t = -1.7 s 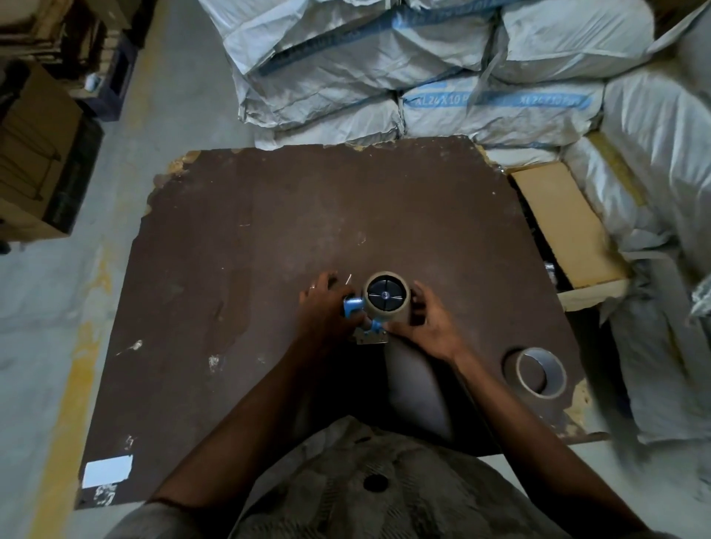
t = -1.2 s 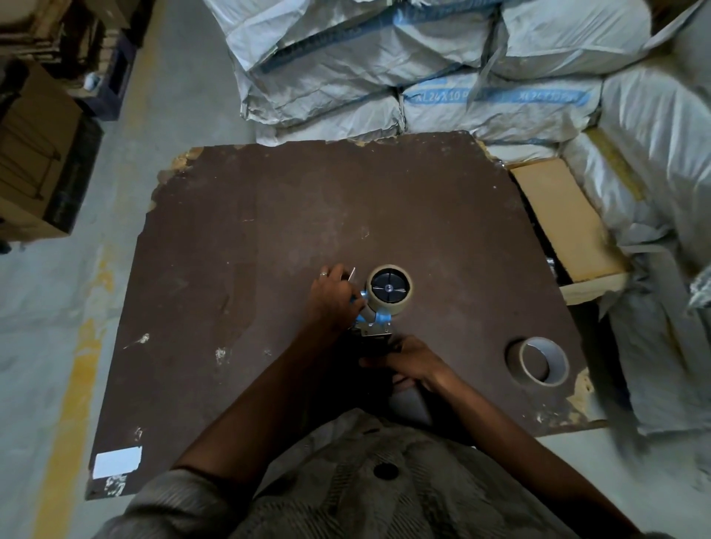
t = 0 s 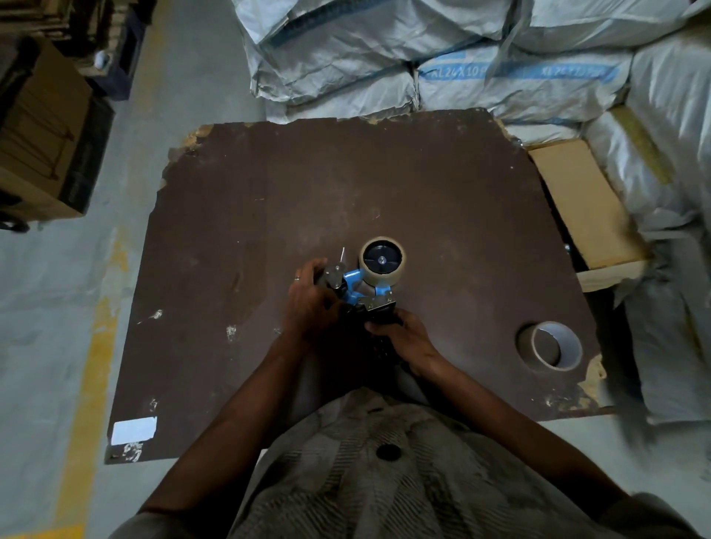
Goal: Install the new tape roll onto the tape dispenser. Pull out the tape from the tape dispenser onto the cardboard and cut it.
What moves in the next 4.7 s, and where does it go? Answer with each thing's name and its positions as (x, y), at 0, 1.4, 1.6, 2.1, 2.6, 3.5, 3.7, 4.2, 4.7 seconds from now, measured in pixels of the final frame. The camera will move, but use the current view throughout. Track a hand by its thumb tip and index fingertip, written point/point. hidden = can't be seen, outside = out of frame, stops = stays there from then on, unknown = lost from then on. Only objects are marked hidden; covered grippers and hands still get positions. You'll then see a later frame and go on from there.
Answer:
blue and black tape dispenser with tape roll: (369, 289) (359, 279) (359, 279) (358, 279) (361, 283) (366, 298) (368, 301) (378, 306) (389, 287)
left hand: (343, 303)/(336, 301) (317, 301)/(316, 299) (319, 300)/(316, 298) (319, 301)/(315, 301) (317, 299)/(318, 292) (310, 302)/(312, 301) (310, 301)/(308, 305) (307, 306)/(300, 309) (327, 309)/(333, 288)
right hand: (367, 324)/(370, 315) (343, 310)/(348, 301) (343, 306)/(350, 299) (345, 297)/(354, 296) (363, 319)/(383, 313) (375, 311)/(363, 322) (377, 311)/(362, 324) (398, 326)/(377, 336) (388, 303)/(384, 317)

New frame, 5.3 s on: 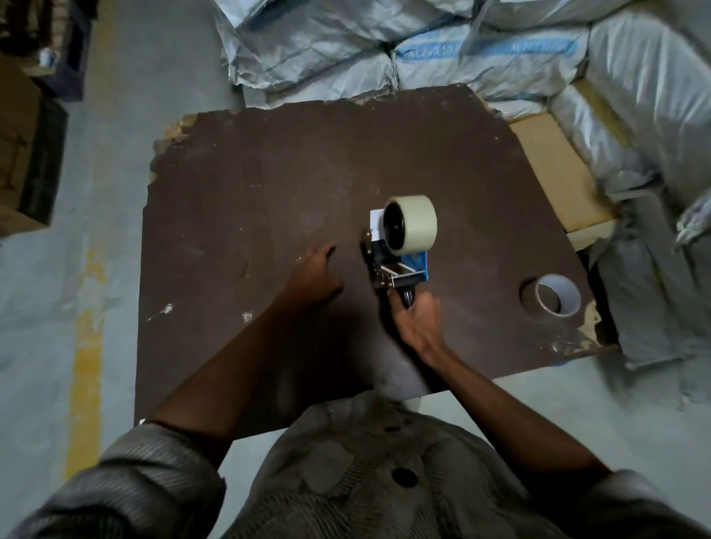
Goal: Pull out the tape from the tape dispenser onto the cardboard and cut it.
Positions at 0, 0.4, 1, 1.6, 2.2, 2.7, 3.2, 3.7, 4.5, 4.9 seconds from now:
blue and black tape dispenser with tape roll: (400, 252) (388, 272) (393, 289) (397, 306) (412, 357) (422, 401) (428, 412) (432, 423) (430, 432) (426, 433)
left hand: (343, 284)/(332, 244) (348, 307)/(340, 262) (353, 307)/(347, 258) (351, 309)/(351, 264) (365, 322)/(375, 295) (380, 353)/(392, 330) (382, 370)/(383, 357) (380, 366)/(396, 345) stops
right hand: (392, 289)/(401, 303) (381, 307)/(393, 316) (385, 328)/(399, 344) (392, 351)/(400, 362) (406, 403)/(415, 407) (417, 444)/(427, 455) (415, 452)/(418, 464) (426, 474)/(429, 488) (420, 480)/(429, 495) (423, 487)/(421, 483)

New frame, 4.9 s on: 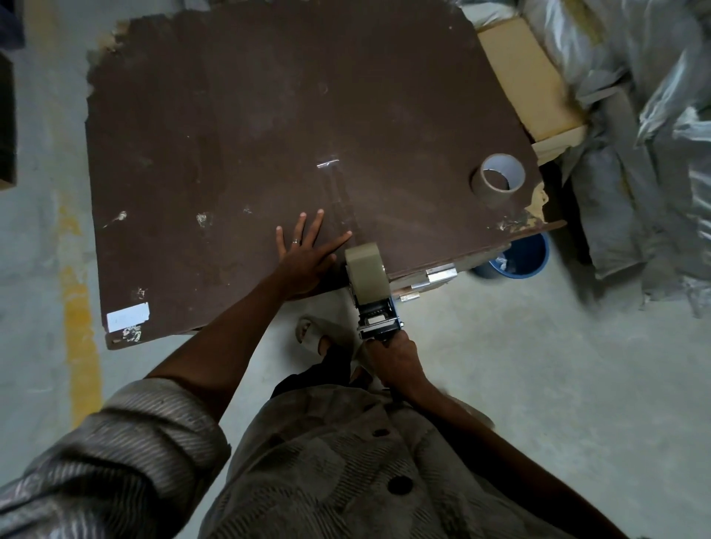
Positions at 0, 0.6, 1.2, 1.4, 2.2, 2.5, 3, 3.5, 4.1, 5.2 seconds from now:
blue and black tape dispenser with tape roll: (373, 302) (394, 297) (407, 244) (407, 231) (384, 193) (377, 178) (358, 152) (364, 128) (376, 99) (355, 79)
left hand: (334, 251)/(347, 230) (333, 255)/(346, 232) (354, 254)/(361, 224) (356, 242)/(358, 219) (345, 197)/(346, 192) (339, 192)/(343, 182) (327, 170)/(329, 164) (324, 150)/(337, 137) (327, 120)/(321, 104) (306, 98)/(309, 99)
right hand: (368, 341)/(372, 348) (388, 342)/(387, 358) (391, 257)/(378, 267) (393, 245)/(380, 250) (372, 207)/(356, 220) (363, 192)/(348, 206) (346, 168)/(326, 181) (349, 139)/(337, 147) (364, 105)/(351, 117) (359, 82)/(343, 110)

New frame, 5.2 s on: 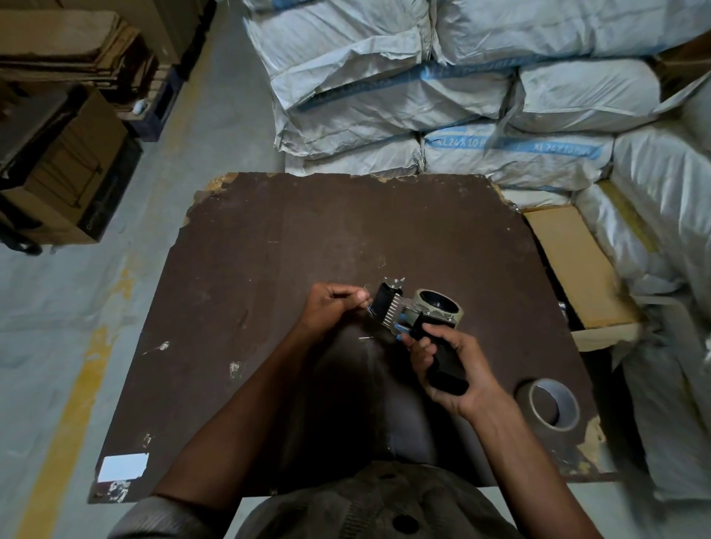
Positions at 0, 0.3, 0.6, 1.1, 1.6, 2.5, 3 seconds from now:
blue and black tape dispenser with tape roll: (417, 321) (418, 322) (414, 310) (413, 262) (413, 235) (413, 235) (414, 241)
left hand: (365, 297)/(368, 297) (361, 292)/(366, 292) (350, 284)/(361, 278) (340, 286)/(349, 284) (343, 284)/(348, 281) (346, 284)/(357, 278) (354, 289)/(356, 290)
right hand: (420, 334)/(399, 338) (437, 336)/(409, 336) (433, 323)/(409, 328) (408, 272)/(400, 281) (404, 251)/(395, 254) (402, 255)/(394, 259) (405, 278)/(407, 277)

